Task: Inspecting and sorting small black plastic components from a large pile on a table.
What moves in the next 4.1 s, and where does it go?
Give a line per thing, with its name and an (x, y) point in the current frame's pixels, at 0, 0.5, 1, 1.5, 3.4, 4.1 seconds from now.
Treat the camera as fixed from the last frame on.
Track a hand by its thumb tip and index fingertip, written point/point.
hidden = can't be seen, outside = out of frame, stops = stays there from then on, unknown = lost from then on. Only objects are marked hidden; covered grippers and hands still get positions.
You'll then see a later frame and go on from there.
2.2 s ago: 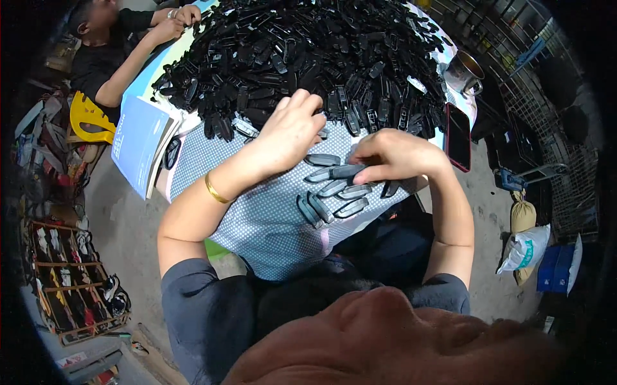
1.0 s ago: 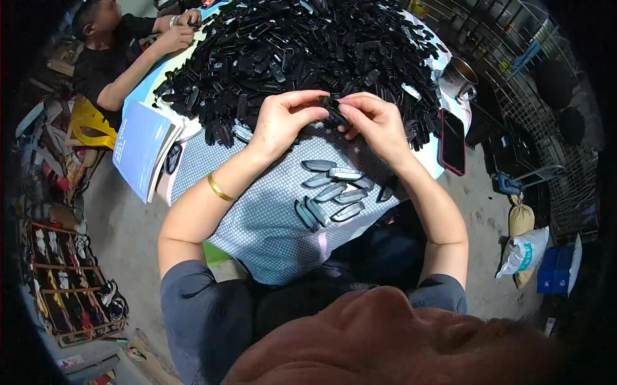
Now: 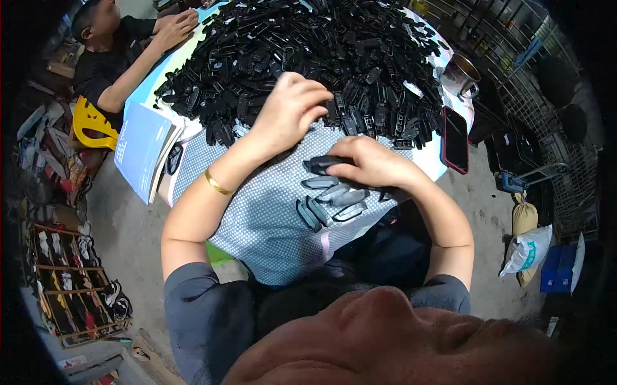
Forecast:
blue spiral notebook: (147, 149) (147, 149) (147, 149) (147, 149) (135, 123) (152, 135)
gray knit glove: hidden hidden hidden hidden (157, 157) (193, 216)
black plastic shell: (329, 162) (337, 186) (337, 186) (337, 186) hidden hidden
black plastic shell: hidden hidden (336, 70) (332, 99) hidden hidden
left hand: (320, 114)/(331, 96) (331, 131)/(336, 125) (324, 105)/(321, 91) (321, 107)/(328, 92) (140, 148)/(131, 134) (188, 199)/(169, 169)
right hand: (332, 174)/(332, 162) (331, 43)/(341, 33) (342, 77)/(336, 61) (343, 112)/(341, 90) (167, 156)/(170, 152) (222, 217)/(189, 194)

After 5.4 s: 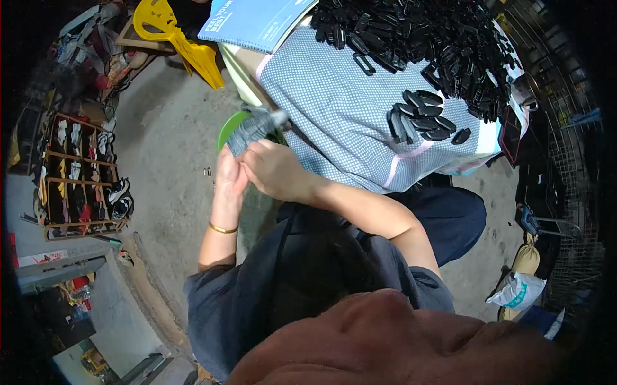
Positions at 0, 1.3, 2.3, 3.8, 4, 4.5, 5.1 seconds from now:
gray knit glove: (253, 130) (229, 136) (263, 130) hidden hidden hidden hidden
bunch of black plastic shells: (419, 116) (419, 116) (419, 116) (419, 116) (419, 116) (419, 116) (432, 128)
left hand: (238, 139)/(247, 132) (225, 104)/(245, 91) (231, 108)/(271, 77) (256, 92)/(274, 88) (308, 164)/(318, 175) (325, 114)/(345, 119) (418, 153)/(444, 110)
right hand: (248, 171)/(249, 164) (248, 177)/(248, 169) (293, 117)/(289, 116) (291, 141)/(281, 137) (302, 166)/(293, 167) (330, 187)/(327, 184) (500, 254)/(504, 243)

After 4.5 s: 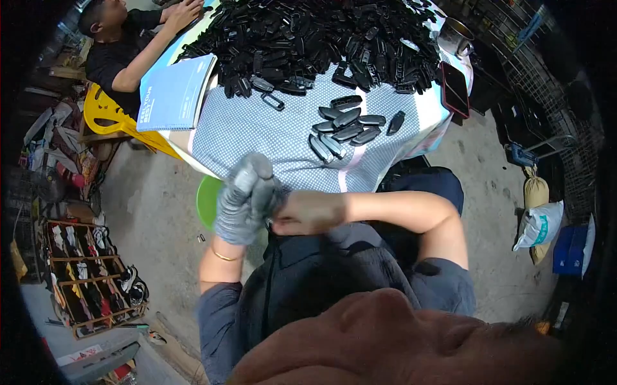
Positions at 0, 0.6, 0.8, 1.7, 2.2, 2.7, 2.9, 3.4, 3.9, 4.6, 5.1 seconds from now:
bunch of black plastic shells: (344, 126) (358, 135) (369, 140) hidden hidden hidden hidden hidden hidden hidden hidden
black plastic shell: hidden hidden hidden hidden hidden (346, 108) (344, 110) (335, 79) (342, 75) (342, 74) (339, 92)
left hand: (236, 177)/(261, 168) (354, 162)/(365, 106) (362, 159)/(372, 112) (340, 104)/(350, 90) (345, 124)/(355, 108) (345, 113)/(345, 102) (346, 110)/(351, 100) (341, 83)/(338, 66) (336, 76)/(334, 62) (336, 73)/(339, 63) (341, 76)/(345, 74)
right hand: (282, 230)/(281, 227) (459, 243)/(461, 228) (406, 137)/(402, 120) (473, 178)/(459, 177) (319, 50)/(312, 37) (351, 78)/(353, 64) (350, 83)/(345, 68) (363, 63)/(355, 49) (352, 73)/(342, 76) (345, 78)/(350, 70) (343, 105)/(352, 102)

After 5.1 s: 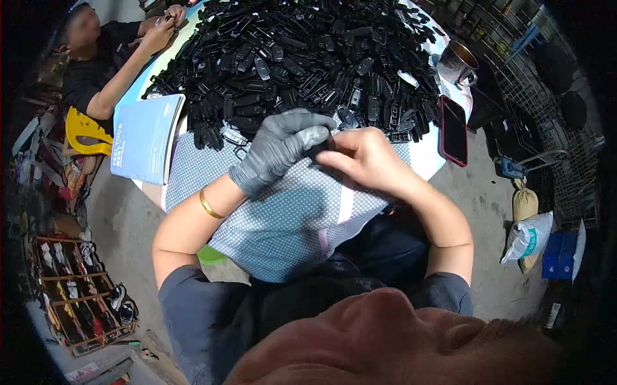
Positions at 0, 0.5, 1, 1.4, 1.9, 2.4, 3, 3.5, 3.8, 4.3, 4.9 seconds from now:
black plastic shell: (323, 146) (331, 207) stops
black plastic shell: hidden hidden (349, 136) (343, 127) (338, 114) (339, 116) (337, 131) (347, 193) stops
black plastic shell: hidden hidden hidden hidden hidden hidden hidden (366, 149) (355, 146) (337, 142) (331, 115)
left hand: (325, 134)/(331, 127) (356, 155)/(360, 132) (335, 151)/(347, 135) (336, 138)/(338, 121) (329, 122)/(334, 103) (331, 122)/(331, 103) (325, 124)/(336, 112) (351, 181)/(358, 162) (349, 153)/(367, 138) (325, 147)/(328, 131) (331, 122)/(337, 103)
right hand: (327, 164)/(338, 157) (317, 85)/(310, 68) (335, 80)/(330, 67) (365, 120)/(349, 86) (347, 126)/(341, 100) (343, 131)/(342, 107) (327, 146)/(345, 143) (379, 102)/(379, 95) (337, 79)/(336, 66) (298, 50)/(301, 44) (341, 121)/(344, 101)

